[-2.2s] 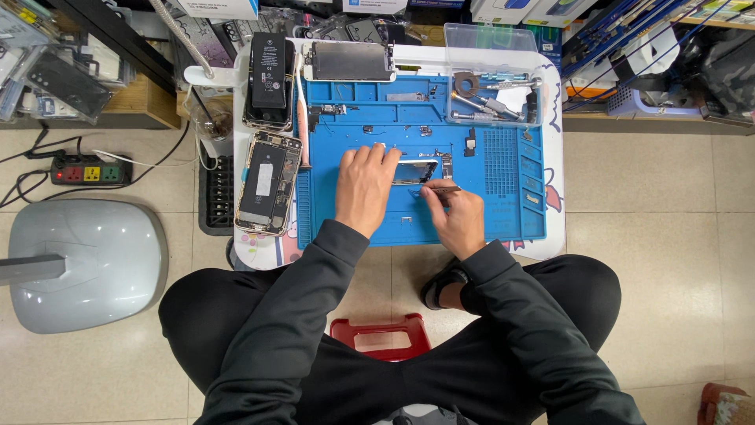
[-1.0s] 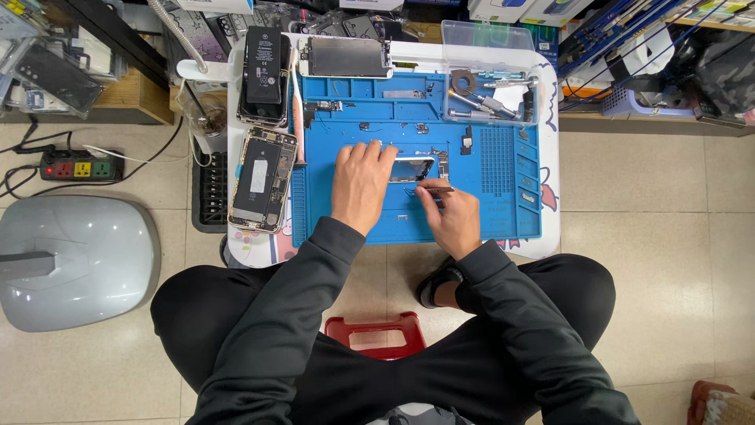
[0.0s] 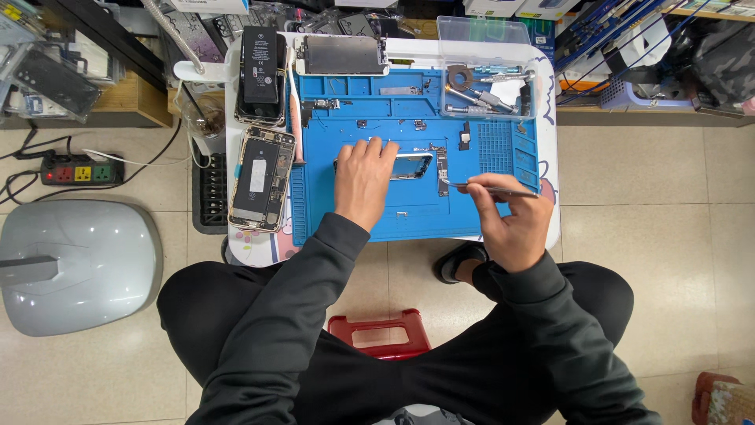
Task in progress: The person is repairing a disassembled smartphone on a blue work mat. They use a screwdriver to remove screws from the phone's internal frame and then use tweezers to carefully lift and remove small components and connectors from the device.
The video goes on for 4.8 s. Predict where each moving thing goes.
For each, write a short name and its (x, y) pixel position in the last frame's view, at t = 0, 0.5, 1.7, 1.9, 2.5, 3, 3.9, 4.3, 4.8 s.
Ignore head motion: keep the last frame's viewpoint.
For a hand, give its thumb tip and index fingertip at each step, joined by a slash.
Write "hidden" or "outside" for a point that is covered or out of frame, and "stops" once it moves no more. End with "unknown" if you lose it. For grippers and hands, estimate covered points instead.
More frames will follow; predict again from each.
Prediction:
metal tweezers: (495, 190) (445, 92) (430, 91) (429, 92) stops
right hand: (471, 183)/(469, 184) (426, 95)/(423, 101) (416, 94)/(414, 97) (415, 96)/(414, 99) (413, 101)/(412, 102) stops

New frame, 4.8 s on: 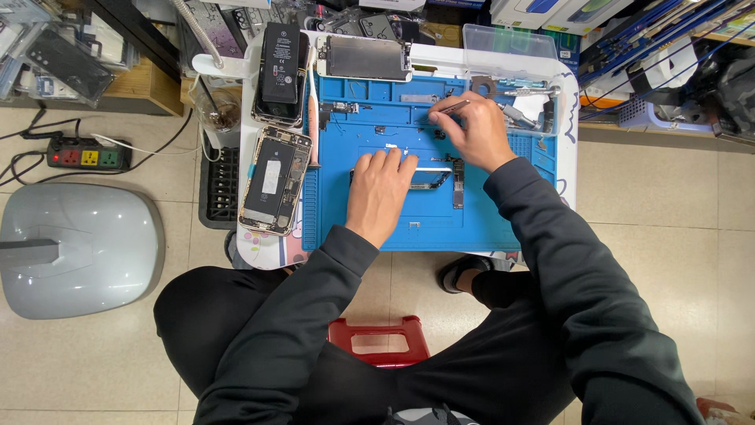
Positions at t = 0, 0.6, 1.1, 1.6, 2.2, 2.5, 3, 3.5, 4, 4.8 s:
metal tweezers: (449, 109) (449, 108) (450, 109) (452, 106) (447, 108) (485, 90) (542, 138) (542, 171) stops
right hand: (433, 112)/(430, 110) (432, 112)/(429, 108) (431, 113)/(430, 111) (433, 109)/(429, 108) (428, 112)/(428, 111) (462, 88)/(454, 89) (526, 120)/(521, 110) (526, 164)/(527, 158) (528, 115)/(529, 109) (524, 112)/(526, 95)

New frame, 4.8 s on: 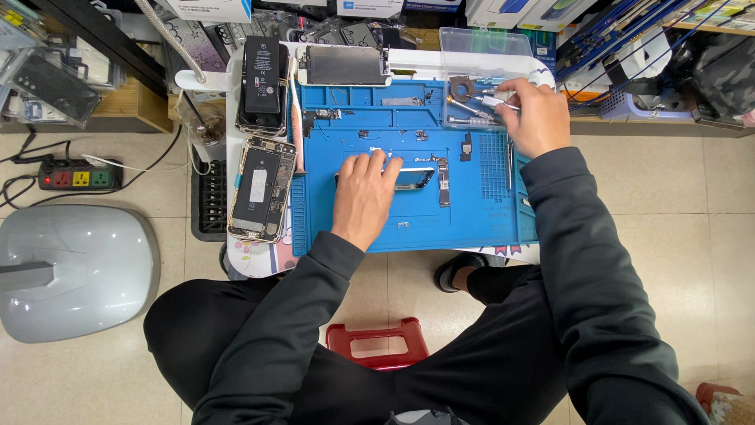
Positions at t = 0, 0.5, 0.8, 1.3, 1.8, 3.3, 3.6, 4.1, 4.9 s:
silver precision screwdriver: (498, 104) (482, 116) (438, 156) (415, 162) (415, 163) (398, 164) (393, 167) stops
left hand: (386, 186)/(394, 165) (384, 184)/(394, 165) (382, 178)/(395, 164) (382, 181)/(396, 158) (383, 187)/(395, 159) (372, 184)/(382, 157) stops
right hand: (502, 108)/(503, 92) (483, 101)/(479, 109) (424, 156)/(431, 157) (408, 162)/(415, 166) (410, 163)/(414, 166) (405, 163)/(415, 170) (397, 167)/(408, 175) (396, 171)/(407, 177) (402, 162)/(401, 160)

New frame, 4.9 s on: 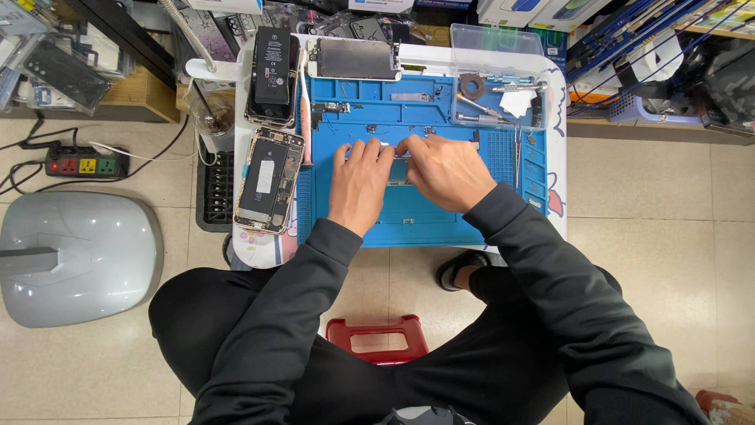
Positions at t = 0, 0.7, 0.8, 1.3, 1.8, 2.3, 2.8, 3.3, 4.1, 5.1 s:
silver precision screwdriver: (401, 156) (401, 155) (402, 155) (400, 155) (400, 156) (404, 153) (404, 154) (402, 156) (401, 158) (417, 149)
right hand: (411, 156)/(410, 154) (410, 153)/(401, 145) (411, 153)/(404, 145) (411, 157)/(401, 145) (404, 159)/(398, 141) (416, 156)/(403, 142) (410, 154)/(408, 145) (408, 156)/(410, 154) (410, 158)/(406, 154) (424, 148)/(414, 147)

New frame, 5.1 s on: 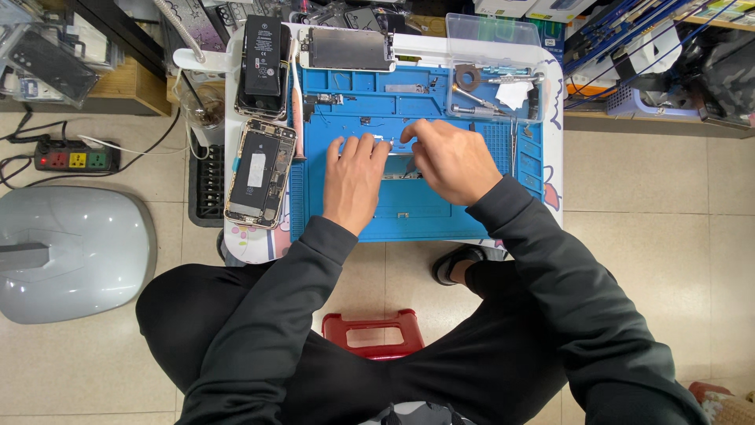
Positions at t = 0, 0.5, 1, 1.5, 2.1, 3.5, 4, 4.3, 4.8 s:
metal tweezers: (513, 148) (513, 148) (513, 148) (513, 148) (515, 153) (497, 168) (451, 176) (438, 181) (432, 178)
silver precision screwdriver: (410, 142) (490, 89) (505, 90) (505, 97) (501, 102) stops
left hand: (371, 170)/(384, 151) (373, 164)/(385, 146) (379, 171)/(386, 147) (379, 177)/(386, 151) (380, 178)/(386, 151) (378, 193)/(387, 154) (379, 185)/(387, 148) stops
right hand: (418, 141)/(408, 140) (501, 80)/(491, 76) (511, 93)/(508, 87) (516, 103)/(517, 94) (514, 141)/(518, 134) (476, 155)/(458, 151) (425, 176)/(427, 175) (420, 180)/(420, 180) (418, 176)/(416, 175)

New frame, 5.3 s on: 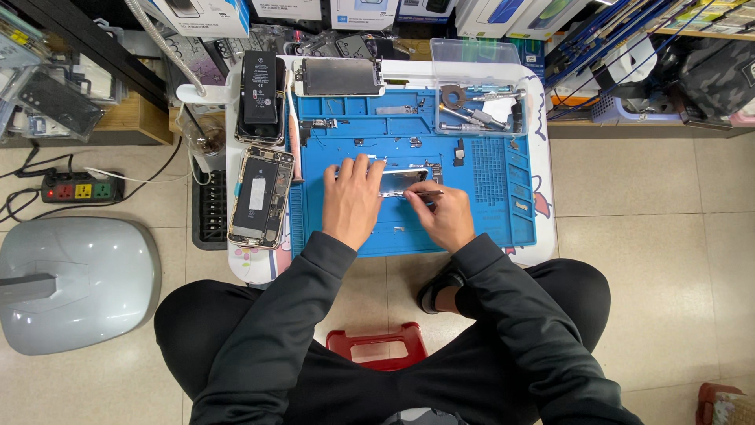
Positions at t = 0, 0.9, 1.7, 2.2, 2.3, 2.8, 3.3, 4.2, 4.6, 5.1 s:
metal tweezers: (422, 194) (417, 201) (414, 202) (414, 202) (414, 201) (413, 201) (413, 202) (413, 203) (420, 201) (455, 162)
right hand: (410, 193)/(408, 192) (404, 201)/(402, 201) (402, 200)/(402, 201) (402, 201)/(401, 200) (402, 200)/(399, 200) (403, 201)/(400, 200) (402, 201)/(401, 201) (403, 201)/(401, 200) (405, 198)/(402, 199) (425, 159)/(424, 163)

